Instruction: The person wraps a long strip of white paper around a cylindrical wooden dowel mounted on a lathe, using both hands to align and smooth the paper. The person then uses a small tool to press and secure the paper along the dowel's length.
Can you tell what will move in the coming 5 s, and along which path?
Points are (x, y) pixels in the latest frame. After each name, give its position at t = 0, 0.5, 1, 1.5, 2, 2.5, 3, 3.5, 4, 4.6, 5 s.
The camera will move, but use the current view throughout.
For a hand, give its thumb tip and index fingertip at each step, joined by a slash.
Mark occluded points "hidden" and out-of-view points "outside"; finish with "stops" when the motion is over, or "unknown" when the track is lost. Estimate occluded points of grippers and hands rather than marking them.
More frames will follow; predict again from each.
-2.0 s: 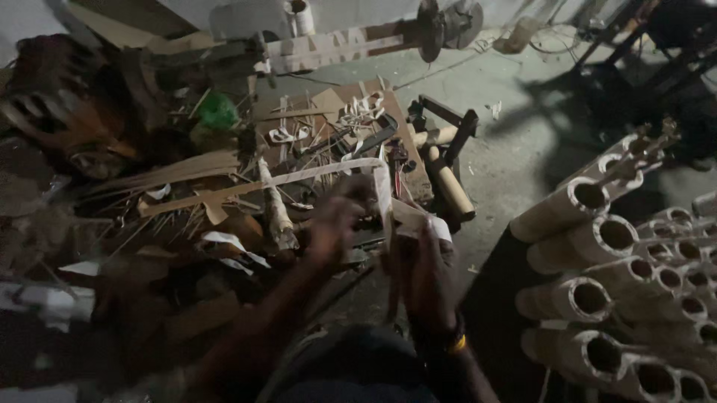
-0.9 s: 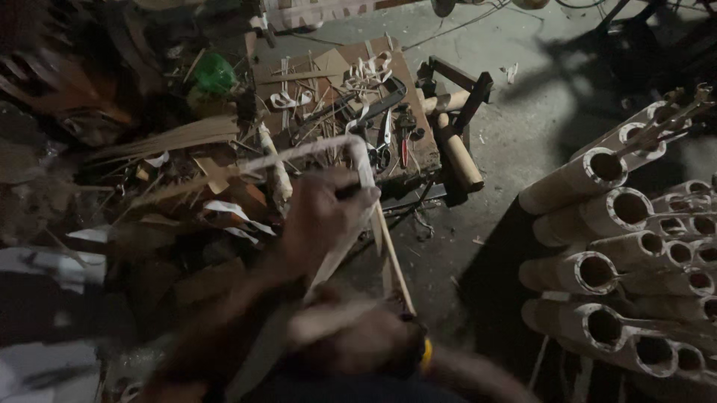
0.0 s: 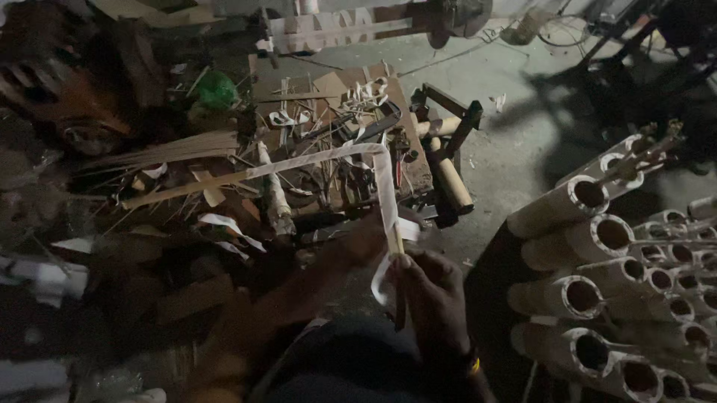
L-shaped strip wrapped in white: (385, 185) (374, 186) (374, 190) (360, 199) (368, 202) (368, 201) (359, 200) (360, 196) (356, 197) (356, 195) (345, 209)
white paper tape strip: (403, 232) (436, 243) (444, 274) (422, 277) (427, 292) (433, 292) (370, 290) (340, 265) (388, 249) (409, 250) (389, 249)
left hand: (412, 232)/(418, 237) (439, 236)/(449, 238) (382, 229)/(383, 224) (356, 244)/(360, 234) (370, 249)/(375, 237) (372, 247)/(378, 238) (362, 246)/(367, 239) (327, 287)/(339, 301) (443, 306)/(433, 306) (366, 217)/(361, 215) (352, 230)/(349, 235)
right hand: (405, 258)/(390, 258) (443, 237)/(412, 217) (418, 259)/(411, 249) (381, 275)/(397, 242) (377, 274)/(398, 239) (392, 297)/(406, 253) (411, 256)/(407, 239) (378, 241)/(371, 243) (371, 250)/(370, 242) (384, 233)/(370, 245) (370, 247)/(356, 260)

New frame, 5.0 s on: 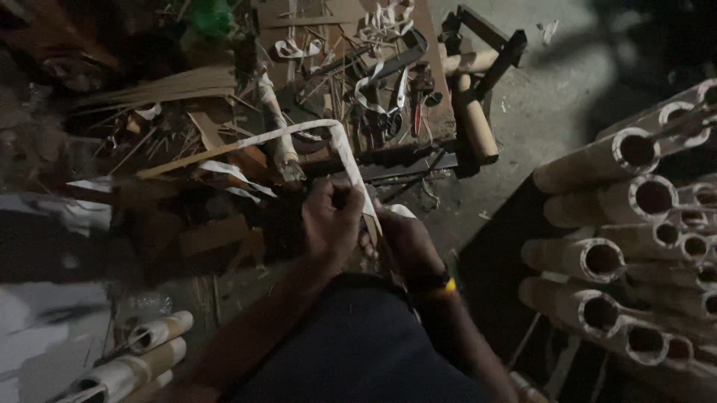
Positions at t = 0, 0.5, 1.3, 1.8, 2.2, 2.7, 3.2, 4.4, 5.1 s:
L-shaped strip wrapped in white: (351, 166) (354, 169) (388, 173) (346, 185) (314, 195) (325, 204) (327, 180) (297, 222) (311, 226)
white paper tape strip: (399, 212) (383, 223) (418, 241) (360, 238) (338, 244) (357, 261) (381, 303) (353, 297) (348, 311)
left hand: (357, 190)/(354, 196) (371, 202)/(365, 194) (402, 215)/(393, 204) (371, 234)/(350, 212) (343, 255)/(341, 264) (362, 268)/(353, 276) (413, 347)/(405, 337) (347, 308)/(339, 260) (355, 314)/(346, 330)
right hand: (378, 208)/(362, 221) (366, 231)/(353, 215) (418, 266)/(399, 275) (384, 271)/(368, 278) (366, 279)/(349, 286) (387, 292)/(374, 307) (378, 278)/(365, 277) (360, 335)/(339, 346) (384, 312)/(376, 305)

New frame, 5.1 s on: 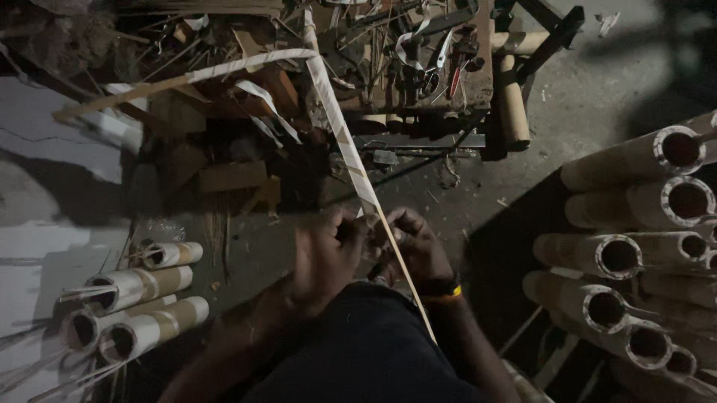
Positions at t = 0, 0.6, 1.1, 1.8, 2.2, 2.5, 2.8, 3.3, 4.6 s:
L-shaped strip wrapped in white: (341, 129) (357, 129) (356, 132) (354, 124) (351, 123) (356, 123) (356, 130) (382, 130) (376, 130)
white paper tape strip: (363, 213) (383, 226) (393, 242) (450, 253) (437, 264) (391, 242) (370, 278) (373, 265) (412, 241)
left hand: (370, 217)/(358, 231) (398, 248)/(389, 246) (400, 242)/(394, 237) (381, 199)/(383, 201) (382, 226)/(385, 225) (392, 228)/(392, 231) (389, 241)/(392, 232) (370, 246)/(397, 219) (402, 236)/(406, 225)
right hand: (396, 232)/(389, 225) (393, 246)/(394, 221) (391, 235)/(396, 217) (431, 237)/(422, 222) (422, 247)/(417, 233) (381, 264)/(390, 255) (402, 321)/(401, 294) (422, 248)/(419, 247) (433, 238)/(454, 226)

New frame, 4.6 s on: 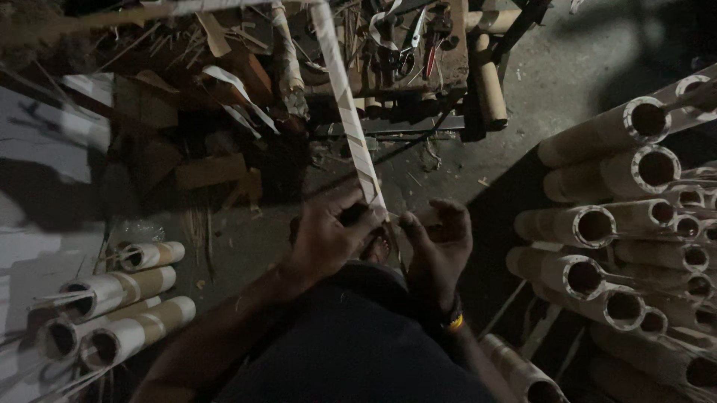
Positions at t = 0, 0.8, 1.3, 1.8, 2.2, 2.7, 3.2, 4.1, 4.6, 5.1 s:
L-shaped strip wrapped in white: (345, 106) (343, 101) (338, 109) (323, 119) (327, 115) (347, 109) (337, 106) (332, 120) (341, 119) (357, 113)
white paper tape strip: (390, 218) (393, 217) (402, 238) (379, 244) (372, 255) (380, 246) (402, 224) (384, 238) (390, 243) (398, 227)
left hand: (379, 214)/(383, 203) (379, 213)/(382, 197) (378, 218)/(375, 226) (373, 223)/(368, 218) (376, 225)/(367, 212) (386, 221)/(380, 206) (376, 219)/(372, 209) (389, 228)/(384, 230) (393, 223)/(390, 225) (400, 221)/(393, 216)
right hand: (411, 214)/(431, 201) (414, 214)/(410, 218) (407, 237)/(414, 240) (371, 276)/(373, 263) (414, 246)/(418, 221) (393, 243)/(377, 254) (405, 225)/(421, 208) (390, 264)/(392, 253) (400, 236)/(387, 239) (397, 236)/(409, 239)

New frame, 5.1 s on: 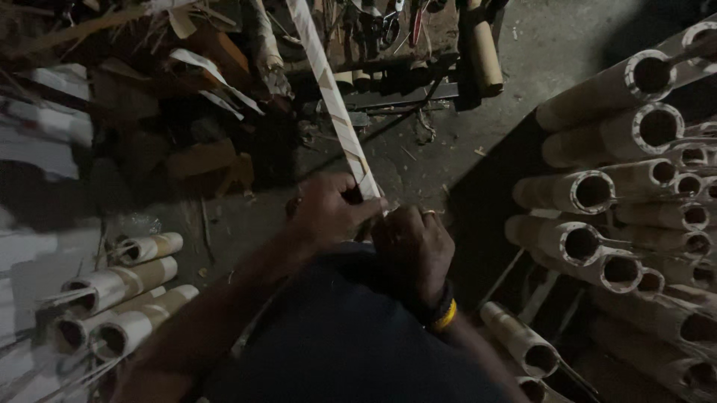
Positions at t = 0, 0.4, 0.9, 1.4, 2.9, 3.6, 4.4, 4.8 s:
L-shaped strip wrapped in white: (330, 92) (337, 89) (337, 79) (360, 42) (388, 18) (367, 39) (367, 36) outside
white paper tape strip: (383, 212) (393, 218) (396, 210) (410, 183) (404, 147) (399, 157) (389, 139) (375, 56)
left hand: (384, 205)/(377, 201) (390, 205)/(384, 203) (387, 201)/(384, 200) (396, 149)/(391, 165) (405, 131)/(395, 153) (396, 137)/(399, 160) (384, 121)/(387, 139) (370, 36)/(374, 54)
right hand: (383, 220)/(396, 222) (388, 227)/(401, 203) (398, 210)/(387, 217) (410, 182)/(400, 192) (405, 148)/(398, 158) (410, 224)/(420, 217) (400, 216)/(397, 227) (388, 166)/(388, 181)

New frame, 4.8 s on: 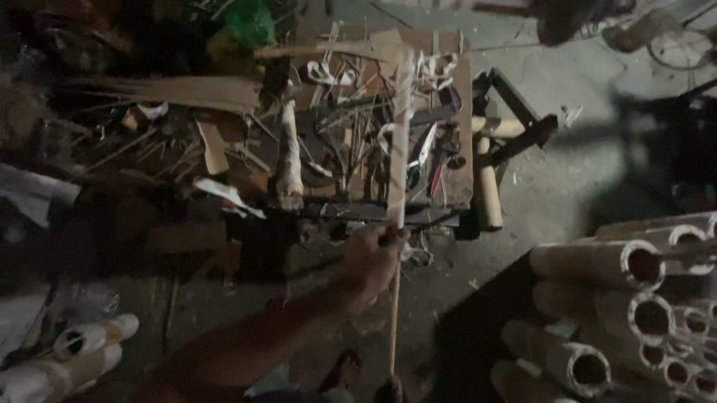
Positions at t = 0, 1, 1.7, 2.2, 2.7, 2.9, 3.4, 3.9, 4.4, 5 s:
L-shaped strip wrapped in white: (400, 140) (361, 61) (380, 73) (389, 69) (377, 94) (372, 88) (367, 93) (362, 83) (360, 74) (358, 65)
white paper tape strip: (404, 251) (368, 151) (378, 157) (383, 164) (388, 171) (384, 172) (376, 174) (367, 157) (364, 161) (361, 144)
left hand: (404, 234)/(403, 245) (368, 138)/(367, 149) (379, 143)/(379, 147) (332, 191)/(337, 194) (345, 185)/(348, 190) (342, 184)/(344, 190) (375, 159)/(368, 174) (366, 155)/(365, 168) (365, 150)/(359, 162) (360, 136)/(357, 148)
right hand: (393, 336)/(388, 348) (358, 237)/(354, 252) (327, 186)/(333, 187) (249, 60)/(258, 36) (244, 50)/(261, 25) (240, 39)/(252, 24) (398, 159)/(392, 161) (366, 151)/(364, 152) (363, 147)/(366, 148) (358, 148)/(361, 151)

